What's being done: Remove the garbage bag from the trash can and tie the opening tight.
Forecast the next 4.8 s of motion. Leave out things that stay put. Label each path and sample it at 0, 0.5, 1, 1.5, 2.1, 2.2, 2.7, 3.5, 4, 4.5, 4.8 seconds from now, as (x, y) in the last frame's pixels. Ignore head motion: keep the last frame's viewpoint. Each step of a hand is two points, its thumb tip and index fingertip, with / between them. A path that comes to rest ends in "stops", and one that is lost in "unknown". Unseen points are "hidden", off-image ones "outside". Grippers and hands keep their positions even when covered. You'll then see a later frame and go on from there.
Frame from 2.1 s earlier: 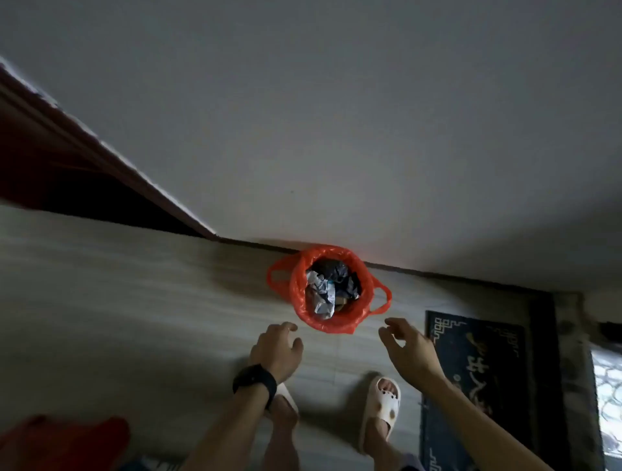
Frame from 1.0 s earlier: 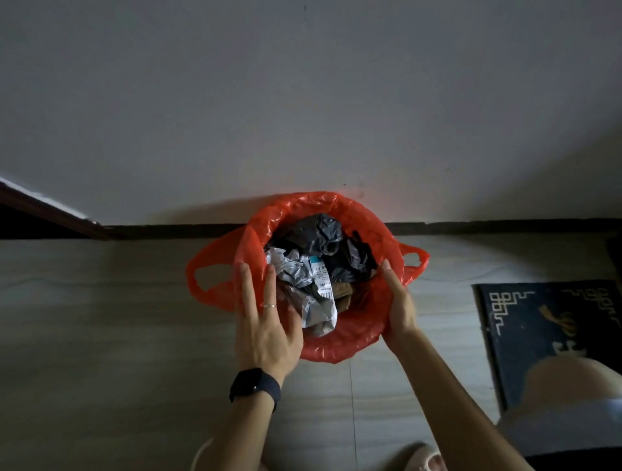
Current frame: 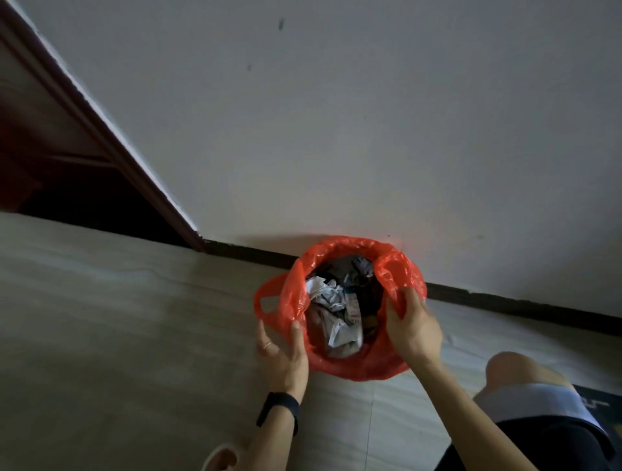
red plastic garbage bag: (350, 307) (349, 306) (351, 306) (352, 306) (361, 323) (359, 322) (364, 288) (368, 266) (401, 276) (375, 266) (389, 254)
lavender perforated trash can: (352, 309) (352, 309) (352, 309) (352, 309) (352, 309) (353, 327) (349, 324) (334, 319) (393, 327) (345, 340) (345, 329)
left hand: (299, 318)/(266, 313) (300, 322)/(301, 332) (296, 327)/(294, 314) (302, 288)/(308, 281) (336, 311)/(334, 291) (304, 318)/(290, 295) (299, 349)/(302, 345) (276, 328)/(279, 326) (323, 321)/(319, 313) (282, 320)/(273, 336) (298, 326)/(289, 330)
right hand: (392, 298)/(399, 298) (385, 317)/(388, 312) (383, 316)/(387, 311) (396, 284)/(394, 290) (389, 284)/(389, 291) (395, 283)/(393, 288) (464, 200)/(461, 189) (514, 154)/(510, 137) (492, 125)/(493, 116) (573, 154)/(572, 140) (564, 88)/(567, 67)

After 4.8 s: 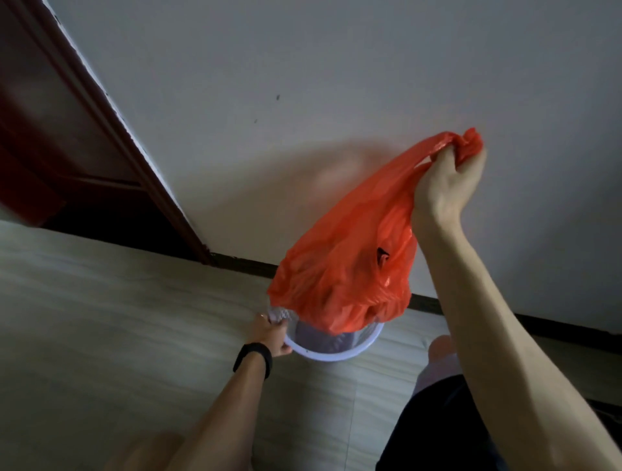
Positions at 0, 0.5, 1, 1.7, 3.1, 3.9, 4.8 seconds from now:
red plastic garbage bag: (355, 254) (342, 252) (221, 243) (210, 315) (207, 312) (216, 326) (212, 334)
lavender perforated trash can: (328, 325) (327, 308) stops
left hand: (289, 321)/(281, 324) (276, 290)/(267, 288) (161, 181)/(160, 166) (168, 280)/(177, 287) (214, 273)/(219, 272) (174, 280)/(193, 289) (200, 296)/(203, 308)
right hand: (452, 144)/(459, 130) (359, 103)/(365, 81) (196, 90)/(188, 88) (206, 254)/(211, 256) (196, 275)/(209, 268) (231, 293)/(228, 297) (233, 286)/(225, 296)

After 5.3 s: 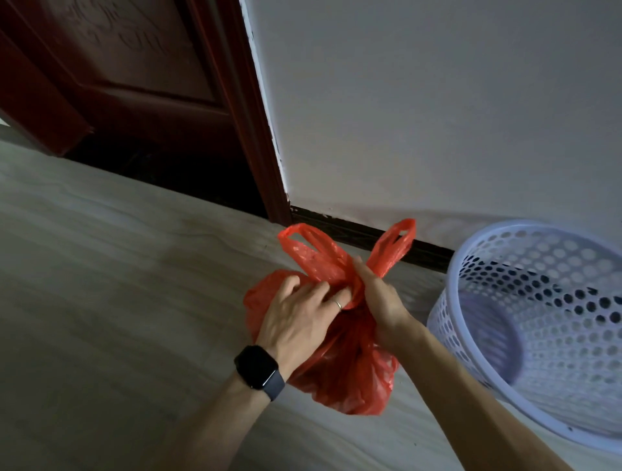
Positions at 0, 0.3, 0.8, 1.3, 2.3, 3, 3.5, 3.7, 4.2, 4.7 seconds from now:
red plastic garbage bag: (335, 345) (339, 348) (331, 357) (333, 358) (318, 362) (310, 372) (308, 362) (304, 356) (313, 345) (324, 341)
left hand: (326, 303)/(346, 285) (340, 305)/(328, 321) (323, 290)/(327, 314) (322, 264)/(320, 251) (223, 297)/(241, 293) (203, 374)/(226, 374) (260, 366)/(243, 376) (257, 361)/(239, 372) (281, 307)/(270, 324) (298, 304)/(292, 307)
right hand: (348, 251)/(334, 273) (361, 249)/(356, 280) (344, 307)/(349, 301) (339, 291)/(341, 288) (399, 335)/(397, 355) (361, 364)/(376, 332) (347, 340)/(343, 330) (342, 332)/(341, 339) (344, 309)/(352, 333) (353, 302)/(354, 328)

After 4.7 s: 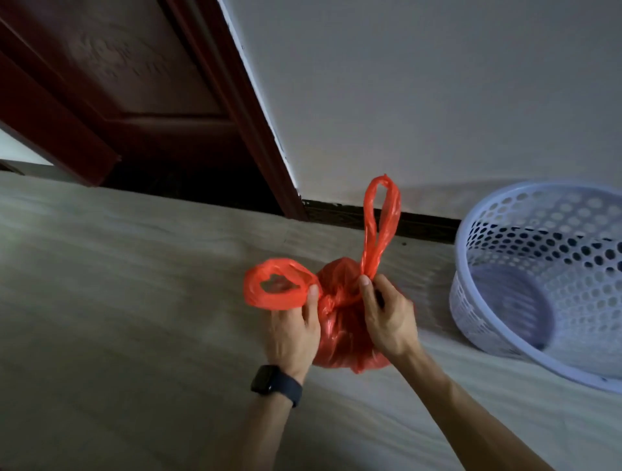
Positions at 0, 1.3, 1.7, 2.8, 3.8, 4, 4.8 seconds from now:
red plastic garbage bag: (342, 316) (326, 350) (332, 352) (332, 347) (338, 349) (329, 351) (322, 335)
left hand: (313, 284)/(311, 289) (311, 293)/(312, 281) (325, 299)/(345, 282) (342, 304)/(337, 308) (344, 290)/(340, 290) (324, 295)/(319, 300) (316, 294)/(313, 279)
right hand: (365, 277)/(369, 301) (343, 293)/(338, 292) (339, 293)/(334, 303) (346, 310)/(354, 298) (354, 268)/(350, 289) (351, 276)/(358, 303) (361, 275)/(352, 288)

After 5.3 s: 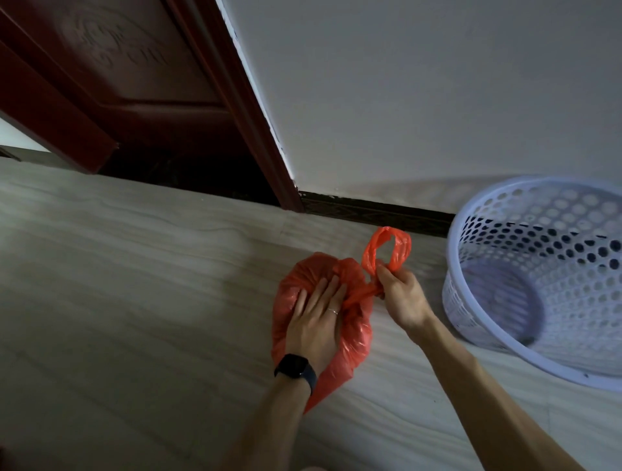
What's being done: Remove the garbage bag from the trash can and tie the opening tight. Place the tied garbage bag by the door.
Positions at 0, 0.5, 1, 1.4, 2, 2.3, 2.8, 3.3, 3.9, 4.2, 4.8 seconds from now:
red plastic garbage bag: (326, 320) (330, 337) (411, 299) (409, 230) hidden hidden hidden hidden hidden hidden hidden
left hand: (336, 317)/(342, 290) (356, 278)/(354, 281) (423, 188)/(411, 214) (484, 2)/(432, 105) unknown
right hand: (377, 265)/(378, 283) (351, 233)/(358, 236) (456, 179)/(459, 181) (518, 36)/(508, 62) unknown

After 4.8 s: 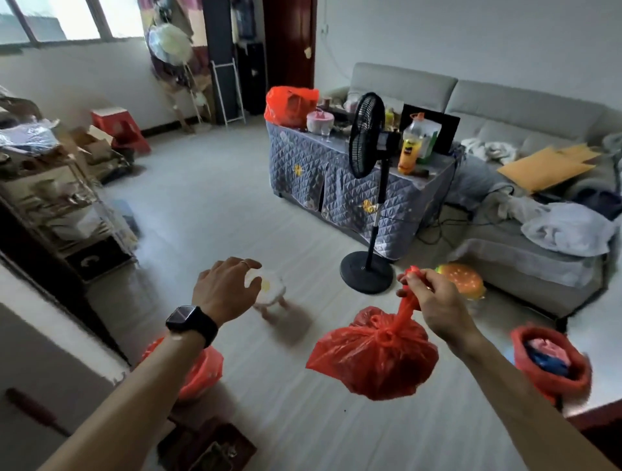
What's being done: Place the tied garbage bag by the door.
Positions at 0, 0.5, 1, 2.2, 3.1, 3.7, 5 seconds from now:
red plastic garbage bag: (377, 354) (331, 219) (300, 147) (228, 84) (238, 64) (261, 58) (315, 74)
left hand: (258, 277)/(259, 264) (258, 186)/(256, 183) (259, 146)/(258, 146) (207, 84)/(205, 85) (225, 62)/(225, 62) (258, 59)/(259, 61) (310, 68)/(312, 68)
right hand: (408, 273)/(399, 280) (344, 179)/(339, 184) (301, 126)/(299, 130) (231, 71)/(229, 74) (243, 57)/(242, 57) (269, 54)/(267, 54) (317, 73)/(316, 74)

